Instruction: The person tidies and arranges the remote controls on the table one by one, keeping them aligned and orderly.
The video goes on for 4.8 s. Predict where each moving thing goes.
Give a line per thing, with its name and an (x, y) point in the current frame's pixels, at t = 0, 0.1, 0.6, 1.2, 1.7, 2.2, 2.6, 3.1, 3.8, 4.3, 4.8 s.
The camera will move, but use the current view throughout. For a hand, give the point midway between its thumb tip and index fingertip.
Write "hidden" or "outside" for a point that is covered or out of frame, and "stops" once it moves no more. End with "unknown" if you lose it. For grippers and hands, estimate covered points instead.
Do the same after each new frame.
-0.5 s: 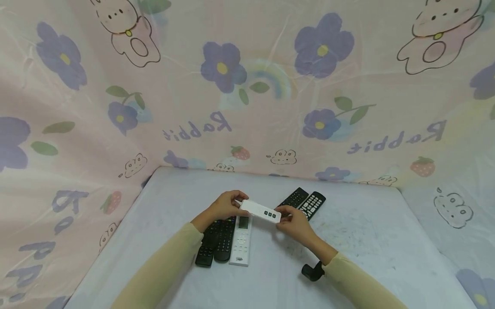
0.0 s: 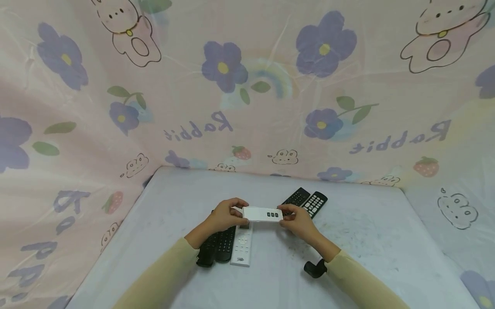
small white remote with three dark buttons: (262, 214) (262, 215) (263, 224) (266, 236) (264, 239) (262, 239) stops
left hand: (250, 215) (250, 217) (254, 233) (263, 250) (264, 255) (262, 254) (261, 254) (260, 254) (259, 255) (262, 248) (273, 222)
right hand: (282, 217) (281, 217) (279, 217) (274, 221) (269, 222) (267, 222) (266, 222) (265, 222) (264, 224) (267, 216) (284, 202)

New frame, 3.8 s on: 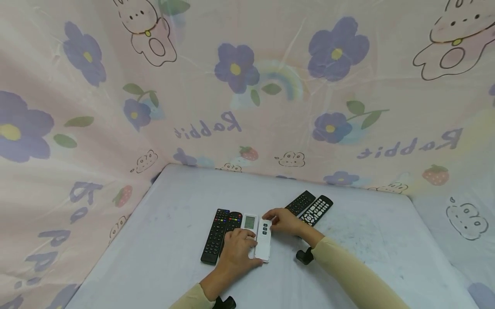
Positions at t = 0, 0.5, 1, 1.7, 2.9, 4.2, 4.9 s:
left hand: (263, 255) (267, 248) (278, 223) (291, 209) (291, 215) (287, 204) (286, 201)
right hand: (269, 225) (273, 217) (290, 204) (306, 197) (307, 198) (308, 192) (311, 195)

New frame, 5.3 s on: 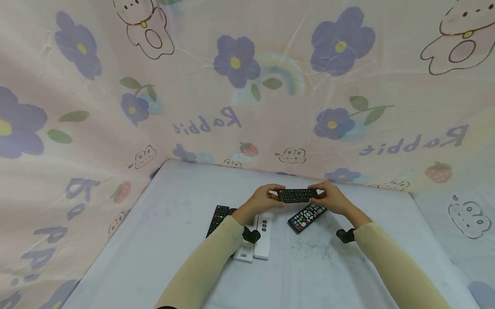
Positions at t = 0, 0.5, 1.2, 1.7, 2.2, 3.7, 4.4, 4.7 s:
slim black remote with small dark buttons: (298, 196) (301, 194) (304, 199) (305, 210) (302, 225) (287, 233) (285, 246) (285, 246)
left hand: (288, 197) (280, 190) (279, 190) (281, 196) (283, 206) (281, 217) (286, 213) (288, 216)
right hand: (311, 195) (313, 198) (312, 214) (307, 227) (299, 240) (284, 253) (296, 241) (312, 237)

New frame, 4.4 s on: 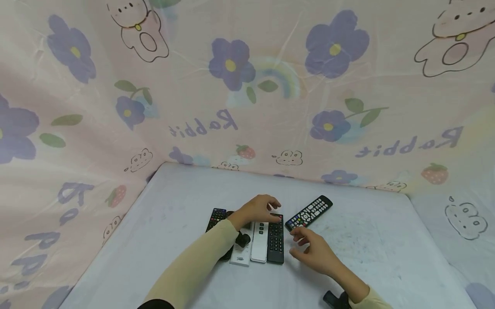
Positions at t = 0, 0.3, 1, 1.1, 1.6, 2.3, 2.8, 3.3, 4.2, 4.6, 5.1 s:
black remote with white buttons: (309, 214) (309, 214) (309, 214) (309, 214) (309, 215) (309, 215) (310, 214) (309, 214) (309, 208) (308, 205) (309, 202)
left hand: (283, 215) (285, 219) (292, 221) (296, 221) (300, 221) (298, 224) (298, 225) (299, 226) (298, 219) (294, 213) (289, 206)
right hand: (293, 244) (309, 239) (322, 217) (324, 213) (325, 203) (325, 203) (323, 204) (323, 204) (327, 200) stops

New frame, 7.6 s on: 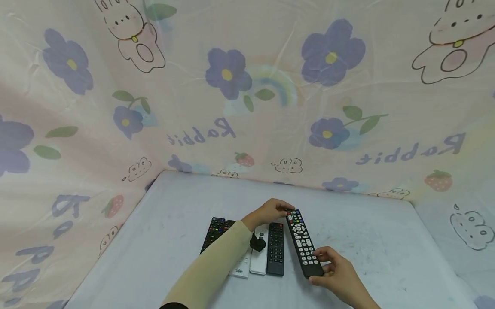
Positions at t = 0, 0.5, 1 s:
black remote with white buttons: (304, 242) (298, 248) (296, 249)
right hand: (314, 270) (303, 274) (300, 277)

